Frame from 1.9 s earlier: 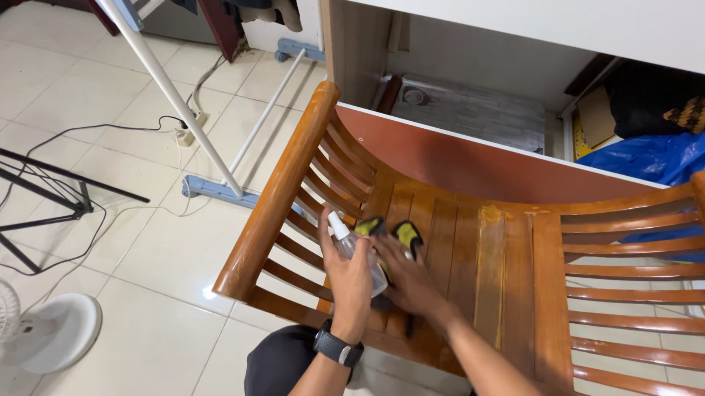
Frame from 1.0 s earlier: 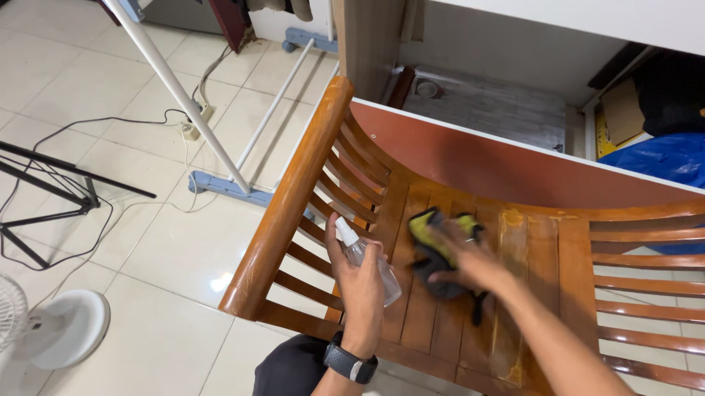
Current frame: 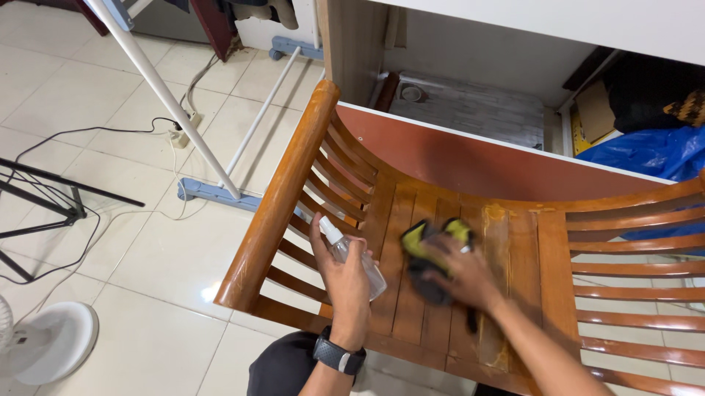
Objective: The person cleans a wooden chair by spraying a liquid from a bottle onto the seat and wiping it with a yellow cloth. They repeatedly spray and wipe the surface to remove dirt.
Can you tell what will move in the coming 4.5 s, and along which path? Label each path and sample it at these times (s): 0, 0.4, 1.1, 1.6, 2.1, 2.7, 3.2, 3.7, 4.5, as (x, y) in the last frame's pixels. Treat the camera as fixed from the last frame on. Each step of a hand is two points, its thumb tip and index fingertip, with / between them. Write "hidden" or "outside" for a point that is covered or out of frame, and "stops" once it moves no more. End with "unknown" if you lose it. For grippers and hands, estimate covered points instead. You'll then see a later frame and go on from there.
clear spray bottle with white nozzle: (356, 260) (371, 259) (368, 260) (372, 263) (378, 267) (384, 269) (368, 272) (370, 271) (353, 270)
yellow and gray cloth: (436, 259) (430, 212) (553, 222) (427, 269) (527, 277) (514, 305) (478, 353) (487, 297) (467, 295)
left hand: (359, 241)/(319, 212) (377, 241)/(337, 211) (372, 242)/(332, 213) (378, 243)/(339, 213) (388, 252)/(347, 216) (393, 257)/(357, 217) (377, 255)/(342, 220) (380, 257)/(345, 219) (361, 251)/(323, 218)
right hand: (425, 273)/(424, 241) (408, 217)/(423, 191) (520, 226)/(532, 202) (413, 288)/(416, 254) (496, 275)/(513, 249) (490, 310)/(499, 280) (478, 382)/(462, 345) (461, 303)/(468, 276) (446, 303)/(452, 276)

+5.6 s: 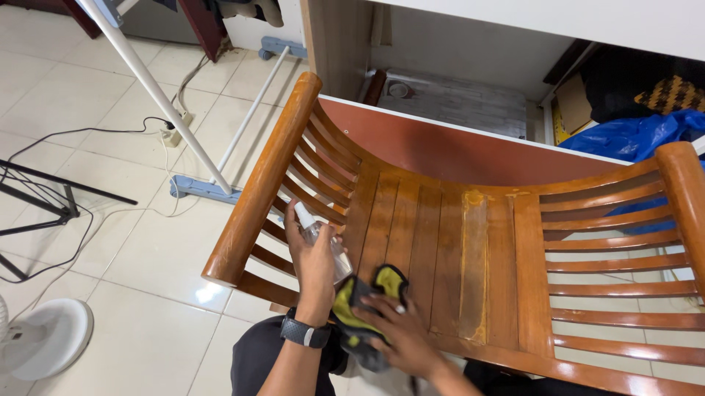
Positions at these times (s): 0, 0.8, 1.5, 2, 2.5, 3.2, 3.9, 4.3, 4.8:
clear spray bottle with white nozzle: (324, 244) (338, 252) (342, 250) (338, 248) (330, 248) (315, 251) (309, 248) (318, 244) (325, 243)
yellow and gray cloth: (370, 314) (365, 310) (371, 281) (362, 230) (380, 254) (364, 239) (340, 210) (323, 168) (383, 175)
left hand: (329, 225)/(296, 200) (346, 239)/(310, 206) (349, 238)/(317, 202) (344, 234)/(311, 198) (338, 235)/(302, 198) (320, 235)/(279, 203) (313, 230)/(271, 201) (321, 226)/(282, 199) (328, 225)/(292, 199)
right hand: (371, 343)/(356, 310) (363, 333)/(353, 306) (358, 307)/(349, 285) (334, 263)/(348, 230) (364, 271)/(376, 239) (349, 267)/(354, 233) (327, 231)/(338, 204) (311, 184)/(332, 152) (370, 171)/(387, 157)

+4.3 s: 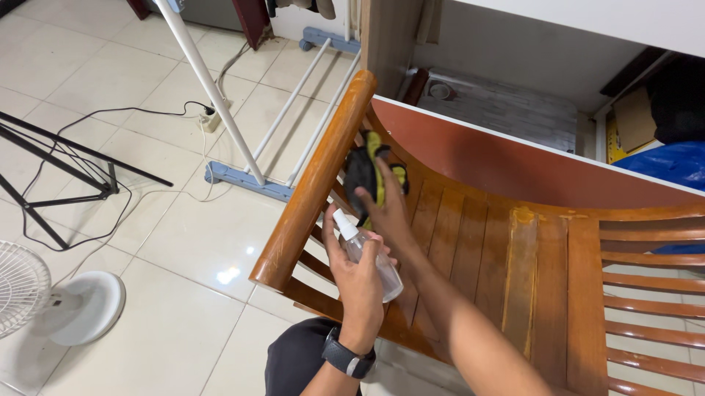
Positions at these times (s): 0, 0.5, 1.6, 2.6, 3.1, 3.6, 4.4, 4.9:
clear spray bottle with white nozzle: (369, 257) (376, 257) (386, 267) (383, 265) (386, 262) (396, 263) (404, 263) (405, 264)
yellow and gray cloth: (372, 174) (430, 185) (410, 242) (483, 303) (417, 319) (474, 292) (487, 303) (632, 322)
left hand: (375, 239)/(333, 206) (383, 239)/(343, 207) (394, 252)/(355, 214) (392, 249)/(354, 214) (394, 248)/(355, 210) (407, 248)/(368, 211) (417, 251)/(380, 210) (417, 253)/(380, 211)
right hand: (359, 190)/(383, 158) (418, 180)/(436, 166) (393, 273)/(394, 242) (462, 315)/(468, 287) (387, 348)/(390, 311) (444, 302)/(455, 278) (463, 314)/(470, 290) (586, 320)/(599, 296)

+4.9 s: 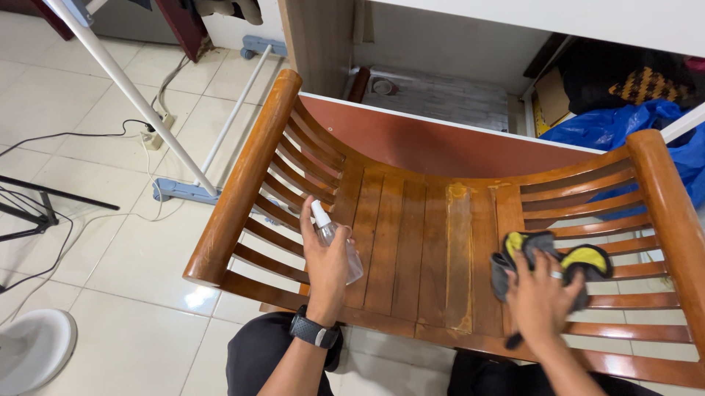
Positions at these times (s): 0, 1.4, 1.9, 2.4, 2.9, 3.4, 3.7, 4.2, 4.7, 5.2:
clear spray bottle with white nozzle: (337, 243) (334, 243) (330, 239) (338, 235) (342, 231) (343, 233) (339, 235) (341, 244) (325, 238) (314, 241)
yellow and gray cloth: (548, 270) (587, 231) (498, 252) (458, 230) (576, 167) (400, 230) (449, 240) (390, 295) (390, 255) (417, 308)
left hand: (345, 231)/(310, 198) (342, 229)/(305, 197) (338, 225)/(303, 194) (346, 220)/(312, 189) (349, 219)/(315, 189) (350, 220)/(315, 189) (344, 221)/(311, 193) (348, 231)/(316, 192) (332, 225)/(300, 195) (319, 224)/(284, 199)
right hand: (512, 275)/(520, 251) (548, 241)/(563, 203) (479, 265)/(480, 239) (440, 244)/(444, 222) (539, 179)/(553, 159) (383, 255)/(383, 229) (432, 256)/(430, 235) (373, 318)/(375, 291) (363, 274)/(369, 246) (408, 328)/(399, 304)

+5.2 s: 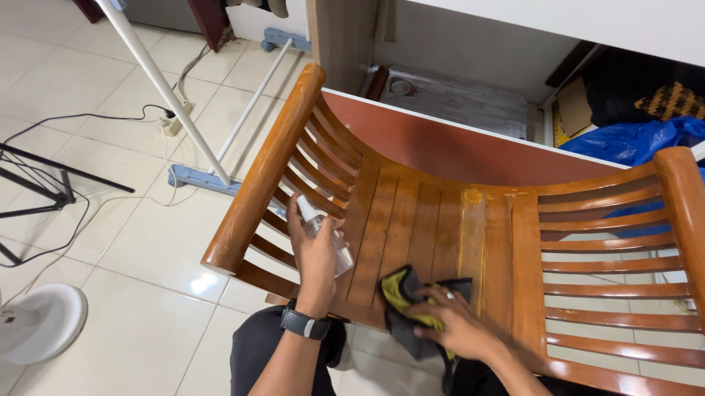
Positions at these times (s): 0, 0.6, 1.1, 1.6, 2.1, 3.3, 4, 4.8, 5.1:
clear spray bottle with white nozzle: (326, 236) (325, 238) (328, 237) (323, 238) (330, 237) (323, 238) (336, 242) (339, 247) (336, 252)
yellow and gray cloth: (422, 311) (379, 319) (413, 265) (403, 308) (376, 253) (374, 291) (346, 267) (296, 252) (323, 209)
left hand: (333, 221)/(298, 193) (333, 218)/(299, 194) (334, 219)/(302, 193) (329, 219)/(295, 195) (336, 224)/(302, 193) (331, 219)/(299, 195) (345, 231)/(312, 194) (347, 236)/(316, 194) (341, 235)/(307, 195)
right hand: (412, 330)/(404, 305) (368, 346)/(357, 315) (397, 281)/(395, 252) (398, 325)/(388, 302) (357, 274)/(358, 244) (350, 324)/(355, 279) (314, 299)/(322, 253) (300, 289)/(311, 247) (344, 238)/(329, 216)

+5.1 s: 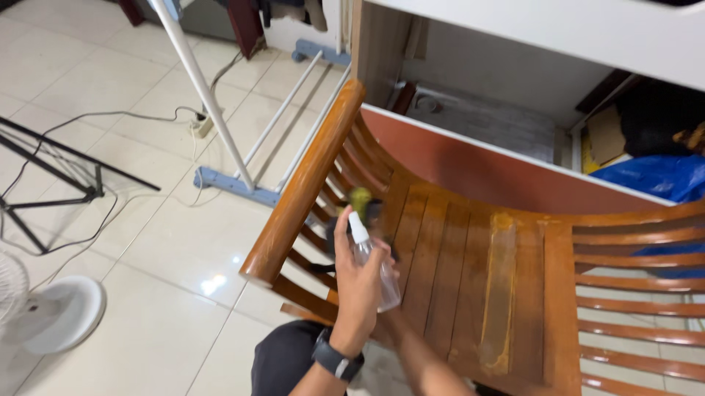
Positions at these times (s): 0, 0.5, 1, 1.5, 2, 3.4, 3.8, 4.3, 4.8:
clear spray bottle with white nozzle: (376, 264) (356, 255) (342, 248) (350, 245) (360, 245) (361, 249) (368, 253) stops
yellow and gray cloth: (358, 218) (391, 262) (347, 181) (400, 174) (411, 194) (431, 305) (401, 297) (515, 310) (525, 347)
left hand: (383, 248)/(349, 204) (364, 241)/(328, 202) (350, 233)/(313, 201) (359, 229)/(322, 198) (370, 233)/(334, 196) (373, 233)/(337, 199) (380, 239)/(345, 202) (381, 237)/(348, 202) (383, 239)/(350, 207)
right hand: (378, 249)/(363, 226) (376, 290)/(381, 267) (331, 205)/(347, 168) (393, 155)/(403, 153) (393, 199)/(411, 182) (420, 327)/(417, 295) (371, 322)/(376, 285) (483, 323)/(491, 295) (509, 377)/(501, 337)

